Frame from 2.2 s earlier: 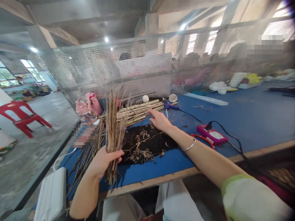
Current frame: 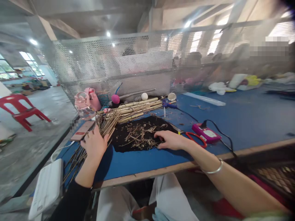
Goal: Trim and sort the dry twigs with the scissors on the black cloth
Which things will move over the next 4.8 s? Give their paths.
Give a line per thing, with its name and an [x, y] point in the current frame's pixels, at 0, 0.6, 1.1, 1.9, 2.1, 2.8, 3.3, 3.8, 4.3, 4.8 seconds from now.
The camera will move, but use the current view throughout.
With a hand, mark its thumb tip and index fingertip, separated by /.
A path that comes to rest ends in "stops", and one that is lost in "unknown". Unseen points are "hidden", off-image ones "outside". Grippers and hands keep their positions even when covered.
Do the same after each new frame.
bundle of thin dry twigs: [105, 130] [100, 125] stops
black cloth: [142, 134] [144, 132] [146, 139] [147, 134] [145, 134] [145, 137] [145, 138] [142, 140] [139, 142] [137, 141]
left hand: [108, 133]/[100, 126] [132, 147]/[133, 149] [123, 146]/[123, 145] [106, 144]/[110, 141] [105, 143]/[108, 140] [110, 142]/[111, 139] [107, 140]/[111, 138] [110, 137]/[109, 138] [105, 133]/[104, 131] [131, 123]/[131, 122]
right hand: [159, 147]/[157, 140] [148, 141]/[146, 133] [139, 131]/[135, 126] [113, 154]/[116, 146] [118, 149]/[116, 148] [117, 148]/[121, 147] [116, 138]/[116, 140] [117, 143]/[113, 141] [115, 136]/[112, 129] [150, 115]/[153, 114]

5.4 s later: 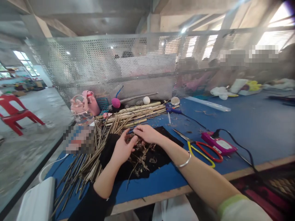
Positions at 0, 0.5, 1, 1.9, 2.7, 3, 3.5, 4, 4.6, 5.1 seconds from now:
scissors with yellow and red handles: [195, 147] [195, 147] [195, 147] [195, 147] [195, 147] [195, 147] [195, 147] [195, 147] [195, 148] [204, 158]
small bunch of twig scraps: [131, 133] [127, 135] [130, 164] [132, 153] [123, 157] [122, 159] [122, 159] [127, 152] [133, 145] [126, 141]
left hand: [136, 137]/[131, 130] [130, 137]/[129, 134] [136, 169]/[129, 170] [131, 156]/[131, 158] [124, 157]/[124, 160] [124, 160]/[125, 161] [123, 159]/[125, 160] [126, 145]/[124, 137] [131, 147]/[130, 141] [125, 145]/[126, 140]
right hand: [135, 129]/[134, 132] [142, 135]/[142, 137] [152, 138]/[151, 134] [156, 122]/[155, 124] [175, 137]/[171, 136] [188, 132]/[183, 132] [154, 139]/[150, 134] [143, 130]/[139, 130] [196, 152]/[194, 145] [206, 161]/[203, 151]

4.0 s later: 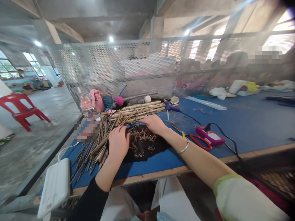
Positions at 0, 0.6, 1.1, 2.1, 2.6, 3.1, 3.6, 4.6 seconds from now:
scissors with yellow and red handles: [189, 137] [189, 139] [195, 145] [156, 116] [145, 126] [147, 126] [148, 126] [150, 129]
small bunch of twig scraps: [130, 140] [134, 135] [129, 131] [137, 128] stops
left hand: [128, 133]/[127, 128] [133, 136]/[132, 132] [128, 133]/[129, 131] [136, 127]/[139, 129] [139, 124]/[142, 124] [138, 126]/[139, 129] stops
right hand: [144, 123]/[140, 123] [190, 142]/[189, 137] [196, 148]/[195, 141] [148, 123]/[149, 116] [138, 136]/[139, 126] [140, 132]/[139, 125] [141, 139]/[142, 125] [142, 132]/[142, 126]

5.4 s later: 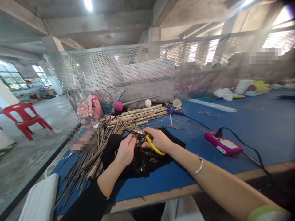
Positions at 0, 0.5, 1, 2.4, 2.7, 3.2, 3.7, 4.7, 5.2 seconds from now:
small bunch of twig scraps: [136, 138] [134, 136] [138, 138] [137, 138] [138, 138] [136, 138] [131, 135] [139, 140] [138, 138]
left hand: [136, 137]/[137, 142] [133, 135]/[135, 141] [138, 136]/[142, 134] [137, 136]/[141, 137] [137, 136]/[140, 137] [135, 136]/[138, 139] [130, 133]/[133, 137] [141, 137]/[142, 140] [138, 135]/[139, 137]

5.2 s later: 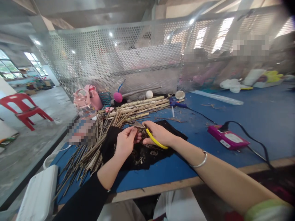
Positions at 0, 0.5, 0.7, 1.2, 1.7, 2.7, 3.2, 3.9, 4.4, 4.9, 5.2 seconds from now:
scissors with yellow and red handles: [149, 133] [148, 134] [147, 134] [151, 128] [154, 128] [148, 132] [149, 132] [147, 133] [149, 133] [149, 132] [148, 134]
left hand: [138, 128]/[140, 130] [139, 128]/[139, 134] [138, 128]/[138, 135] [141, 133]/[140, 129] [144, 135]/[144, 130] [139, 129]/[140, 130] [138, 129]/[139, 132] [137, 128]/[139, 131] [138, 129]/[140, 129] [136, 127]/[137, 128] [137, 129]/[139, 131]
right hand: [141, 143]/[142, 127] [139, 144]/[142, 132] [139, 142]/[143, 132] [141, 132]/[144, 127] [145, 130]/[144, 125] [139, 146]/[141, 126] [140, 140]/[144, 130] [139, 147]/[140, 125] [140, 142]/[144, 129] [140, 141]/[142, 126] [139, 144]/[140, 130]

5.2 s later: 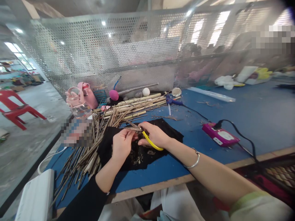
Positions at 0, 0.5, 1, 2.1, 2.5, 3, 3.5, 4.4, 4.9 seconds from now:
scissors with yellow and red handles: [145, 134] [144, 134] [145, 133] [144, 134] [143, 135] [144, 135] [144, 135] [148, 132] [156, 126]
small bunch of twig scraps: [136, 133] [136, 133] [135, 131] [133, 129] [134, 131] [134, 132] [133, 132] [136, 136] [143, 138]
left hand: [135, 129]/[137, 131] [135, 130]/[138, 132] [135, 129]/[136, 130] [132, 128]/[135, 130] [134, 130]/[138, 129] [134, 130]/[137, 130] [132, 129]/[135, 130] [135, 137]/[136, 136] [142, 144]/[144, 141]
right hand: [137, 145]/[137, 130] [136, 147]/[138, 128] [136, 140]/[140, 131] [135, 145]/[136, 126] [136, 148]/[134, 127] [136, 144]/[138, 131] [134, 146]/[136, 128] [140, 137]/[142, 128] [147, 127]/[149, 123]

